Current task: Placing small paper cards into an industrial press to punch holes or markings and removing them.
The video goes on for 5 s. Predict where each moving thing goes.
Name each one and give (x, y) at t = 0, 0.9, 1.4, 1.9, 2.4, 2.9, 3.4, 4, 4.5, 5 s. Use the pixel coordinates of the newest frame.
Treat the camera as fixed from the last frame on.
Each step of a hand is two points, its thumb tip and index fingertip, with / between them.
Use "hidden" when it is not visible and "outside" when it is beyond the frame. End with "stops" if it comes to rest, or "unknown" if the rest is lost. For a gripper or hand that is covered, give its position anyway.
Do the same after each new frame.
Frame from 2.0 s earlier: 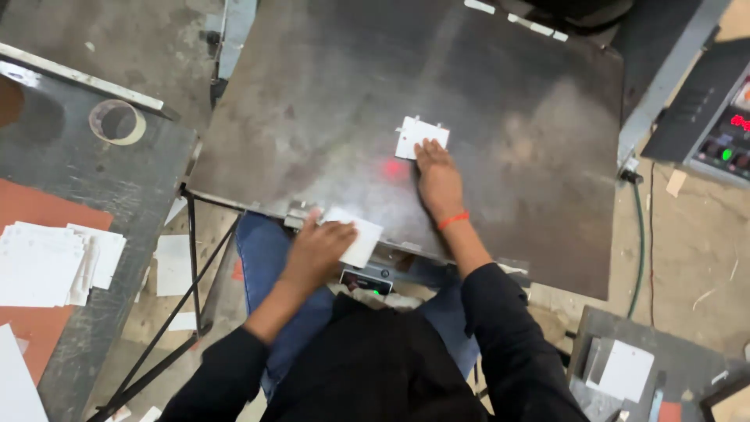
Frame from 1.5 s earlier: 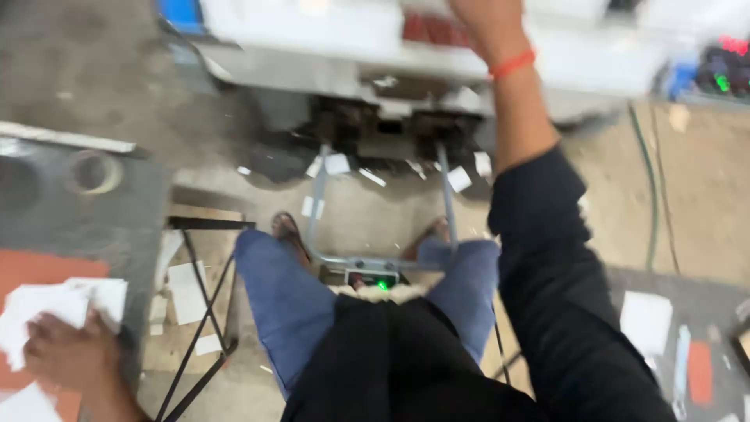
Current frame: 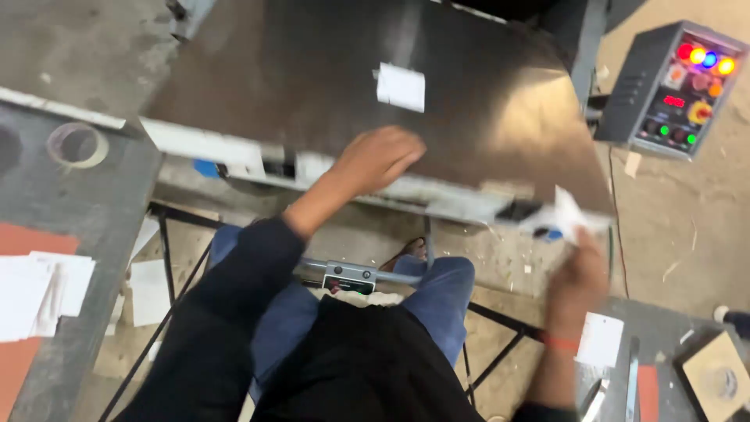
white paper card: (401, 88) (6, 289) (6, 289) (7, 288) (8, 287) (8, 287) hidden hidden hidden hidden
white paper card: (568, 216) (412, 14) (409, 16) (406, 19) (403, 22) (369, 221) outside hidden hidden outside
white paper card: (599, 341) (611, 314) (617, 302) (617, 325) (638, 250) (390, 147) (411, 32) hidden hidden (415, 43)
white paper card: hidden hidden hidden hidden (602, 319) (602, 319) (624, 314) (647, 309) (633, 320) (641, 264)
left hand: (411, 163)/(413, 157) (59, 299)/(40, 295) (167, 242)/(165, 231) (325, 252)/(325, 243) (388, 174)/(390, 169) (371, 251)/(375, 214) (63, 308)/(41, 290) (256, 234)/(251, 222) (337, 249)/(337, 238) (391, 228)/(394, 223)
right hand: (578, 248)/(578, 232) (409, 21)/(426, 18) (590, 280)/(608, 282) (609, 331)/(612, 339) (635, 281)/(633, 266) (399, 172)/(389, 152) (406, 42)/(417, 33) (617, 293)/(631, 287) (612, 327)/(620, 341) (638, 299)/(638, 281)

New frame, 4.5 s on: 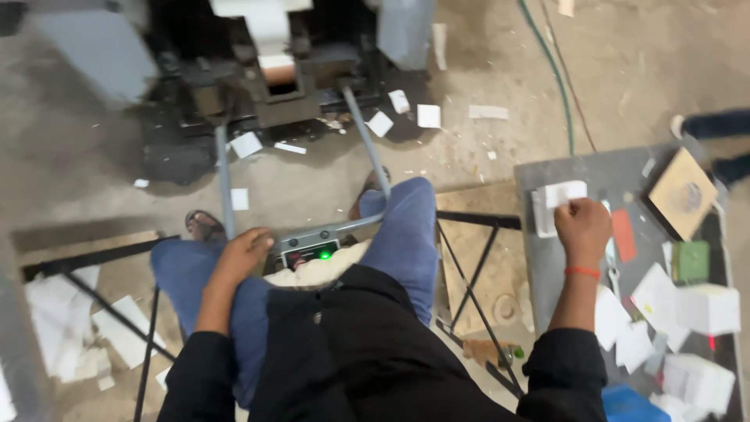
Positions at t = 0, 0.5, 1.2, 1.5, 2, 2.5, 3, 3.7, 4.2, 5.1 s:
white paper card: hidden outside (204, 239) outside outside outside outside outside hidden hidden
white paper card: (566, 199) (548, 150) (249, 73) outside outside outside outside (196, 256) outside outside
white paper card: hidden (562, 207) (562, 207) (562, 207) (562, 207) (566, 197) (614, 159) (260, 97) hidden hidden
white paper card: hidden hidden hidden hidden hidden hidden (565, 219) (565, 219) (565, 219) (585, 208)
left hand: (270, 243)/(267, 231) (287, 215)/(291, 207) (215, 252)/(214, 232) outside (84, 324)/(74, 311) (268, 252)/(263, 241) (289, 203)/(295, 190) (228, 261)/(231, 239) outside (282, 254)/(279, 242)
right hand: (554, 209)/(564, 219) (562, 180)/(557, 163) (278, 91)/(259, 80) outside (531, 160)/(530, 147) (565, 206)/(570, 214) (603, 200)/(598, 184) (292, 115)/(271, 103) unknown

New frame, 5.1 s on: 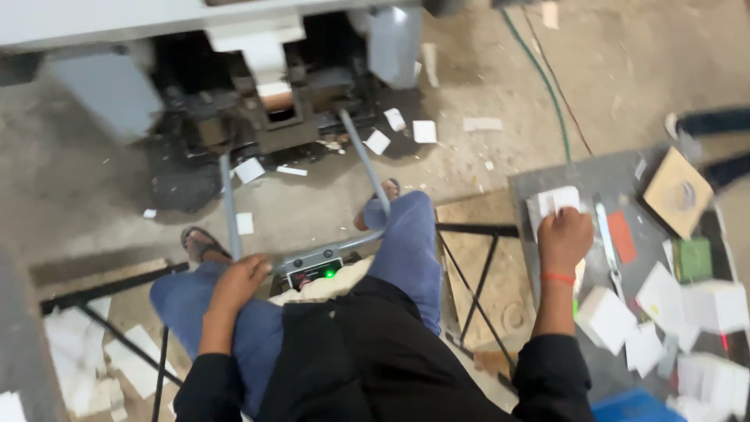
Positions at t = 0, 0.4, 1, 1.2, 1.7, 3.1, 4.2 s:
white paper card: hidden hidden (243, 249) (116, 320) outside outside hidden
white paper card: (559, 205) (571, 171) (232, 143) (216, 114) hidden (174, 29) outside
white paper card: hidden (532, 222) (532, 222) (532, 222) (532, 222) (503, 116) hidden
left hand: (269, 271)/(266, 259) (245, 226)/(245, 219) (290, 265)/(268, 224) (162, 309)/(156, 291) outside (275, 146)/(279, 143) outside
right hand: (549, 215)/(555, 223) (581, 194)/(575, 183) (275, 156)/(253, 141) (266, 124)/(241, 113) unknown

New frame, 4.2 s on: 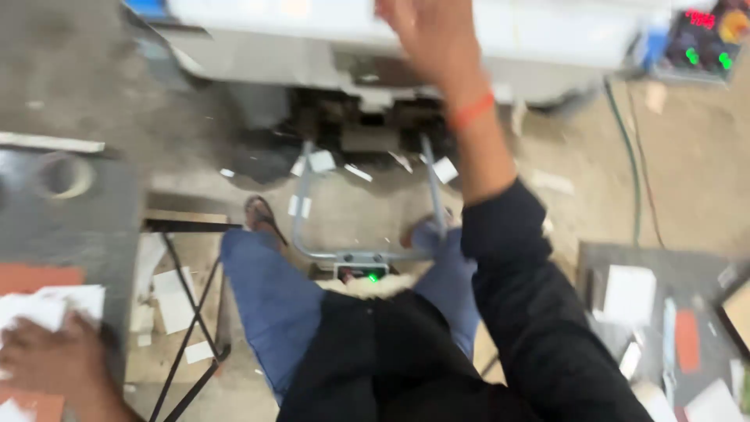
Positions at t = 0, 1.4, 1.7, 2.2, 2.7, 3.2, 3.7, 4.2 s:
white paper card: (30, 321) outside outside outside hidden hidden hidden hidden
white paper card: hidden (357, 51) (368, 155) (137, 273) (107, 299) (74, 327) (35, 360) (35, 360)
white paper card: (630, 295) (596, 179) (397, 136) (386, 95) hidden hidden hidden (376, 143)
white paper card: hidden (637, 301) (637, 301) (637, 301) (637, 301) (640, 288) (689, 286) (407, 145)
left hand: (74, 330)/(38, 332) (397, 139)/(400, 133) (410, 216)/(387, 158) (158, 299)/(152, 275) (132, 297)/(111, 294) (331, 253)/(328, 242) (329, 252)/(330, 246) (416, 201)/(392, 150)

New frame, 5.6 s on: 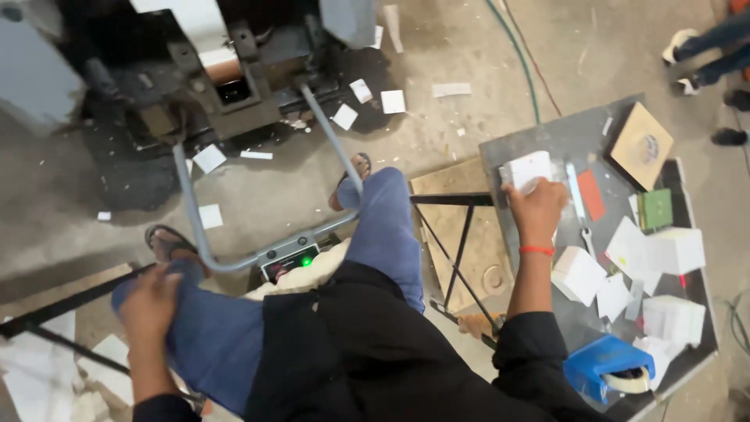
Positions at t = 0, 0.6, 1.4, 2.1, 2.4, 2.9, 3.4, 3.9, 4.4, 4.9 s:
white paper card: hidden hidden (192, 284) outside outside outside outside outside hidden hidden
white paper card: (531, 171) (519, 167) (210, 122) hidden hidden hidden outside (239, 243) outside hidden
white paper card: hidden hidden (529, 185) (529, 185) (529, 185) (532, 179) (541, 125) (228, 135) outside hidden
left hand: (174, 279)/(165, 271) (225, 271)/(225, 260) (240, 265)/(241, 244) outside (110, 329)/(99, 319) (252, 272)/(243, 263) (270, 230)/(267, 219) (294, 250)/(259, 208) outside (34, 406)/(14, 403)
right hand: (511, 183)/(535, 183) (521, 179)/(524, 179) (242, 148)/(214, 136) unknown

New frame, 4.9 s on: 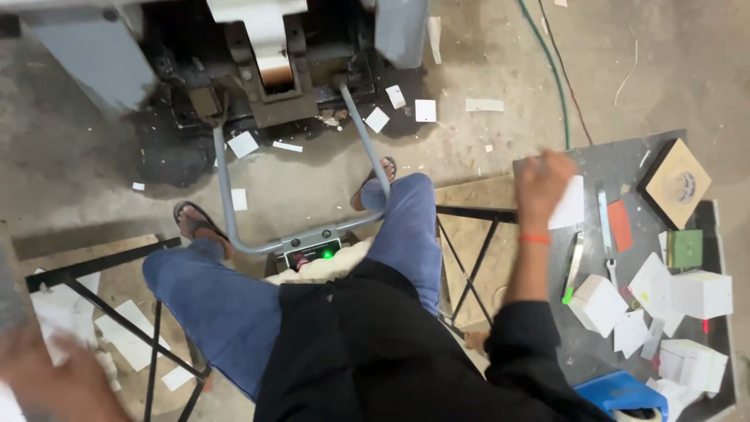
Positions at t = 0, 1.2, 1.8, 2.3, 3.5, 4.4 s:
white paper card: hidden (221, 50) (137, 292) outside outside outside
white paper card: (566, 202) (435, 96) (253, 80) hidden hidden (133, 287)
white paper card: hidden (547, 224) (547, 224) (547, 224) hidden (244, 79)
left hand: (62, 353)/(45, 347) (297, 121)/(293, 92) (139, 303)/(130, 290) outside (262, 228)/(267, 227) (146, 305)/(132, 283)
right hand: (521, 165)/(529, 159) (464, 130)/(454, 114) (276, 99)/(257, 85) (297, 79)/(289, 58) unknown

